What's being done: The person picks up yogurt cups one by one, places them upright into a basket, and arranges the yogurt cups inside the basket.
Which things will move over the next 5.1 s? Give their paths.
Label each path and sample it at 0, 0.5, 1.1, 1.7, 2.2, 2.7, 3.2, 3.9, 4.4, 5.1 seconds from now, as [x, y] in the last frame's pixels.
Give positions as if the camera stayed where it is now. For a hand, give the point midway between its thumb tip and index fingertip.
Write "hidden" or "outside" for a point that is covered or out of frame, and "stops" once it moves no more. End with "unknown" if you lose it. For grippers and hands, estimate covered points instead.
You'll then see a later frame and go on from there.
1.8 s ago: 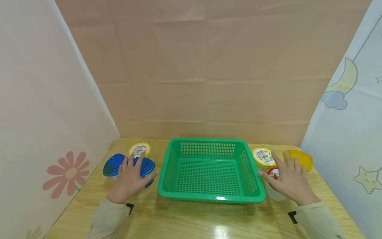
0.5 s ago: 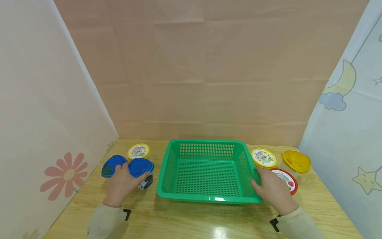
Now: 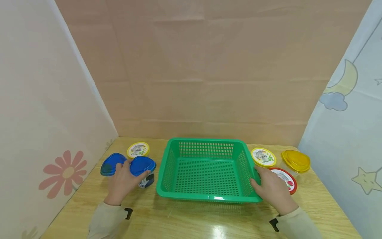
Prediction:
blue-lidded yogurt cup with dark blue label: [143, 171] [143, 170] [141, 162] [151, 146] [165, 139] [179, 140] [187, 148] [188, 154] [186, 154] [184, 155]
left hand: [140, 168] [141, 167] [138, 157] [148, 142] [163, 134] [178, 135] [188, 144] [188, 148] [186, 151] [184, 155]

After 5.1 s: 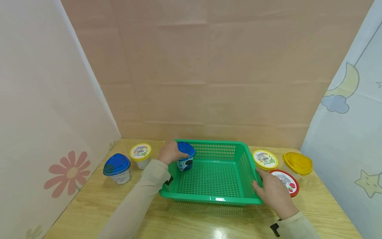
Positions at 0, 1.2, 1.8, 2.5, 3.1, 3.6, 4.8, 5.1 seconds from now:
blue-lidded yogurt cup with white label: [118, 169] [118, 169] [118, 169] [121, 168] [122, 167] [122, 168] [131, 162] [139, 156]
left hand: [186, 156] [141, 155] [119, 161] [117, 166] [118, 164] [118, 164] [128, 157] [136, 152]

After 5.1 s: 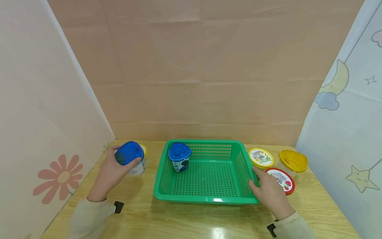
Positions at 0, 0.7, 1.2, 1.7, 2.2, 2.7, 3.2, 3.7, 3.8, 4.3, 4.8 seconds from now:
blue-lidded yogurt cup with white label: [131, 158] [148, 151] [163, 146] [181, 145] [194, 147] [203, 148] [206, 154] stops
left hand: [129, 153] [147, 146] [164, 143] [183, 142] [198, 143] [206, 146] [209, 151] stops

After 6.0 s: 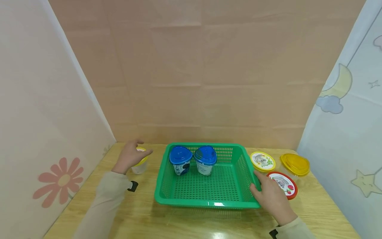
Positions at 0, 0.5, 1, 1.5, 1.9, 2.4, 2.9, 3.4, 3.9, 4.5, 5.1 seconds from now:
yogurt cup with round yellow-rimmed cartoon lid: [140, 160] [140, 160] [140, 160] [138, 160] [138, 160] [139, 160] [141, 160] [144, 159] [149, 158] [150, 157] [157, 159]
left hand: [149, 147] [136, 152] [137, 157] [136, 157] [136, 157] [136, 158] [139, 158] [143, 156] [148, 155] [149, 154] [156, 157]

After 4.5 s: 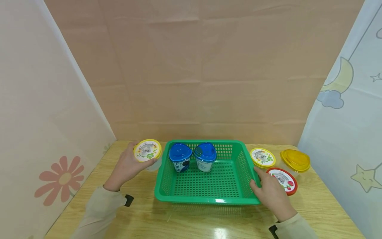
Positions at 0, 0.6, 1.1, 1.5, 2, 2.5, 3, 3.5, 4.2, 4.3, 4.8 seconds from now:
yogurt cup with round yellow-rimmed cartoon lid: [149, 155] [156, 156] [164, 160] [166, 162] [170, 166] [173, 172] [177, 177] [179, 180] stops
left hand: [148, 152] [156, 154] [164, 159] [167, 160] [171, 163] [174, 170] [178, 178] [179, 183] [179, 177] [178, 174] [161, 162]

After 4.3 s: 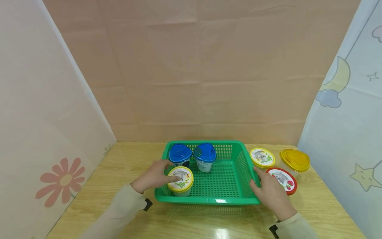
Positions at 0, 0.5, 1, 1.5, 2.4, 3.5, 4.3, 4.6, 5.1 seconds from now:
yogurt cup with round red-rimmed cartoon lid: [282, 182] [282, 182] [282, 182] [282, 182] [282, 182] [276, 182] [277, 179] [277, 174] [273, 168]
left hand: [178, 174] [162, 163] [166, 168] stops
right hand: [256, 176] [256, 176] [256, 177] [258, 174] [286, 183] [285, 181] [288, 180] [287, 175] [280, 169]

